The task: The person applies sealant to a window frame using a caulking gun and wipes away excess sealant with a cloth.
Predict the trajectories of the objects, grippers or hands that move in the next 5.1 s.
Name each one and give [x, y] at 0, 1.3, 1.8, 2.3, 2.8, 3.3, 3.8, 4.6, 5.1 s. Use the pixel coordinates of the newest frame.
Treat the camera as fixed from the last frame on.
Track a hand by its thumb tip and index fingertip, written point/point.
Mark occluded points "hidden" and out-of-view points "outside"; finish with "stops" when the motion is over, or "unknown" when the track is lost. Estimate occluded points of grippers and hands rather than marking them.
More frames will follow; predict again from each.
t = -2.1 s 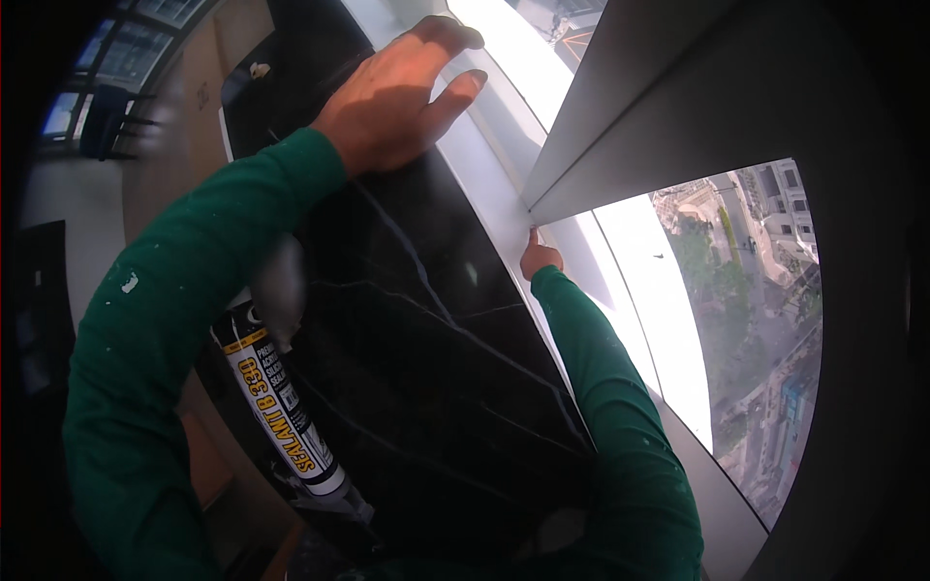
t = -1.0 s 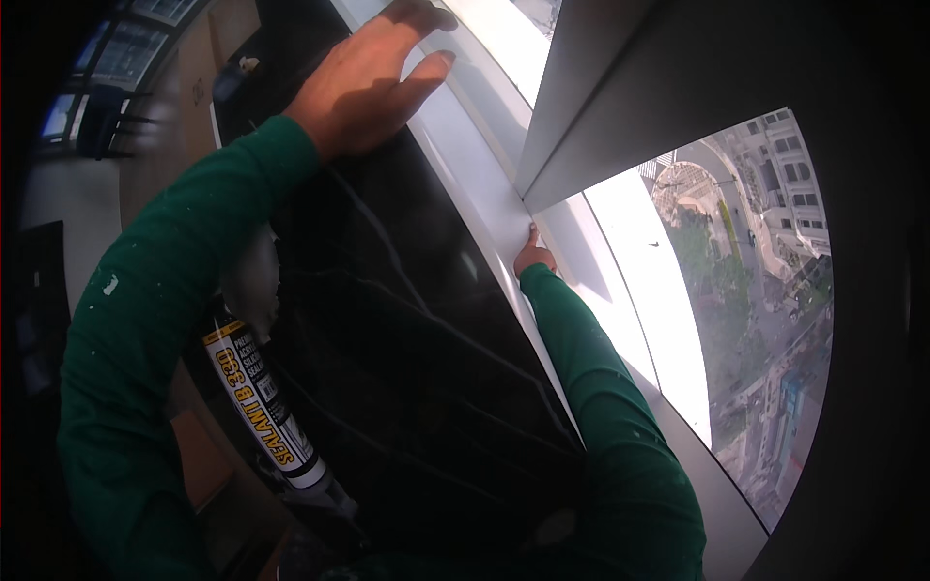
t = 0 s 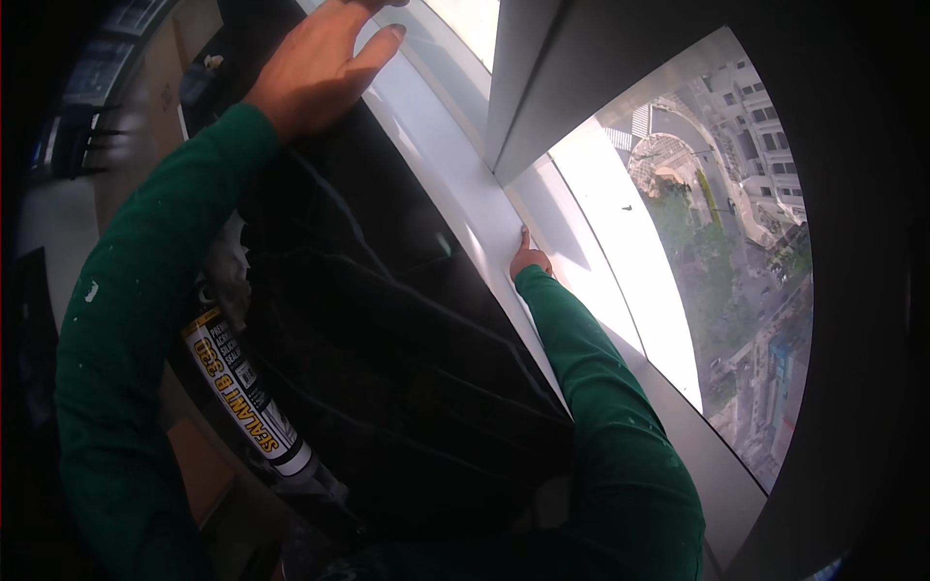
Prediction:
left hand: [394, 11]/[395, 3] [407, 21]/[414, 21] [386, 27]/[397, 12] [396, 27]/[408, 11] [406, 27]/[415, 14] [403, 25]/[409, 16] [409, 19]/[413, 12] [401, 29]/[407, 13] [396, 32]/[406, 8]
right hand: [525, 271]/[531, 226] [552, 312]/[558, 271] [557, 319]/[563, 283] [521, 257]/[528, 222] [518, 260]/[525, 219] [515, 258]/[521, 224] [524, 260]/[524, 218] [534, 274]/[542, 244] [502, 220]/[506, 186]

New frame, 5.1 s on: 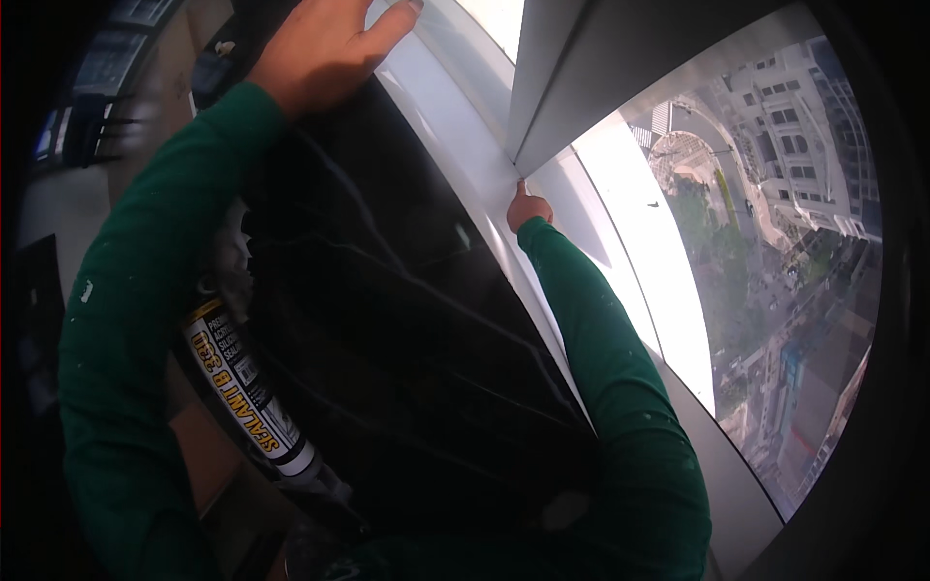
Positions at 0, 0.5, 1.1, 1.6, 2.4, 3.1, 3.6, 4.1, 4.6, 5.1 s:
crumpled white cloth: [230, 254] [230, 254] [230, 254] [230, 254] [230, 254] [208, 242] [195, 241] [209, 229] [216, 227] [217, 225]
left hand: [405, 11]/outside [415, 9]/outside [378, 11]/outside [397, 10]/outside [333, 125]/[339, 56] [185, 244]/[206, 236] [179, 269]/[191, 271] [187, 253]/[203, 235] [193, 251]/[211, 240] [194, 253]/[210, 243]
right hand: [518, 213]/[522, 178] [550, 272]/[551, 229] [591, 352]/[596, 330] [648, 366]/[636, 346] [595, 568]/[598, 509] [199, 418]/[146, 341] [170, 265]/[180, 249] [203, 301]/[206, 223] [205, 312]/[207, 248] [219, 335]/[213, 247]

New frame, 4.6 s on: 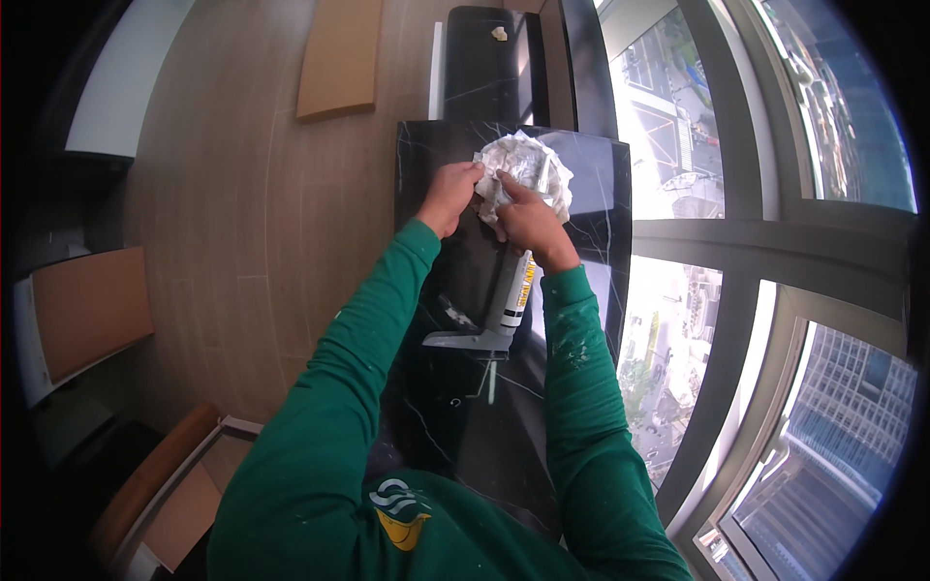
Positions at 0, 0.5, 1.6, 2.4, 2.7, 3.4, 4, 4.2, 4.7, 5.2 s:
crumpled white cloth: [523, 179] [521, 177] [517, 204] stops
left hand: [481, 166]/[490, 171] [472, 165]/[482, 169] [503, 141]/[502, 125] [645, 175]/[654, 155] [648, 174]/[655, 152] [647, 173]/[656, 152] [651, 178]/[659, 156] [653, 180]/[661, 158] [646, 178]/[658, 160] [641, 174]/[657, 159]
right hand: [503, 214]/[499, 177] [485, 228]/[500, 179] [631, 327]/[625, 287] [578, 340]/[587, 322] [566, 306]/[575, 288] [559, 287]/[563, 262] [564, 296]/[563, 272] [559, 303]/[560, 291] [562, 290]/[563, 274] [555, 294]/[559, 287]

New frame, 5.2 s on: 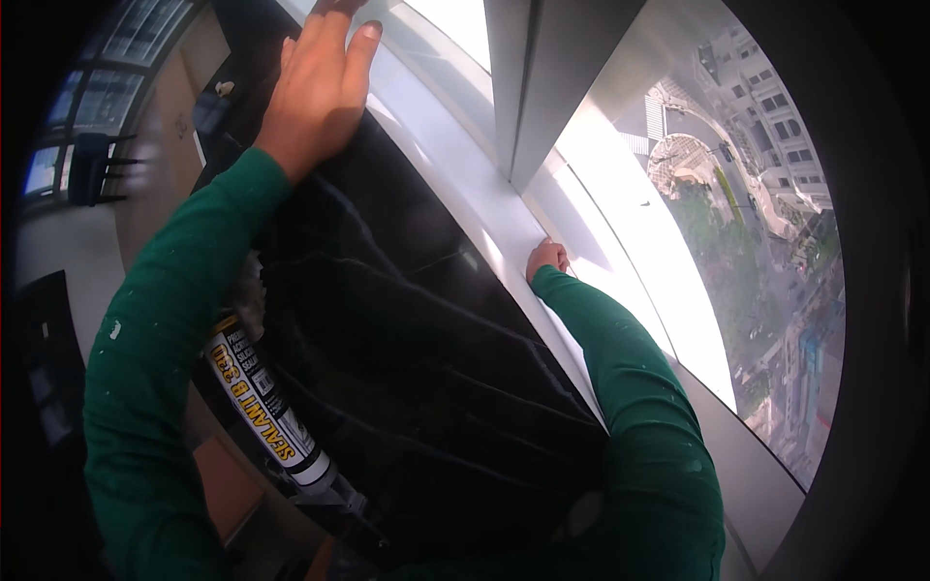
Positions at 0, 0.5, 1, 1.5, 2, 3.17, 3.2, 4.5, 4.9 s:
right hand: [552, 261]/[553, 248] [548, 253]/[534, 213] [552, 269]/[549, 232] [544, 253]/[536, 219] [580, 291]/[577, 279] [572, 302]/[559, 262] [576, 305]/[565, 266] [581, 318]/[577, 275] [596, 351]/[598, 319]

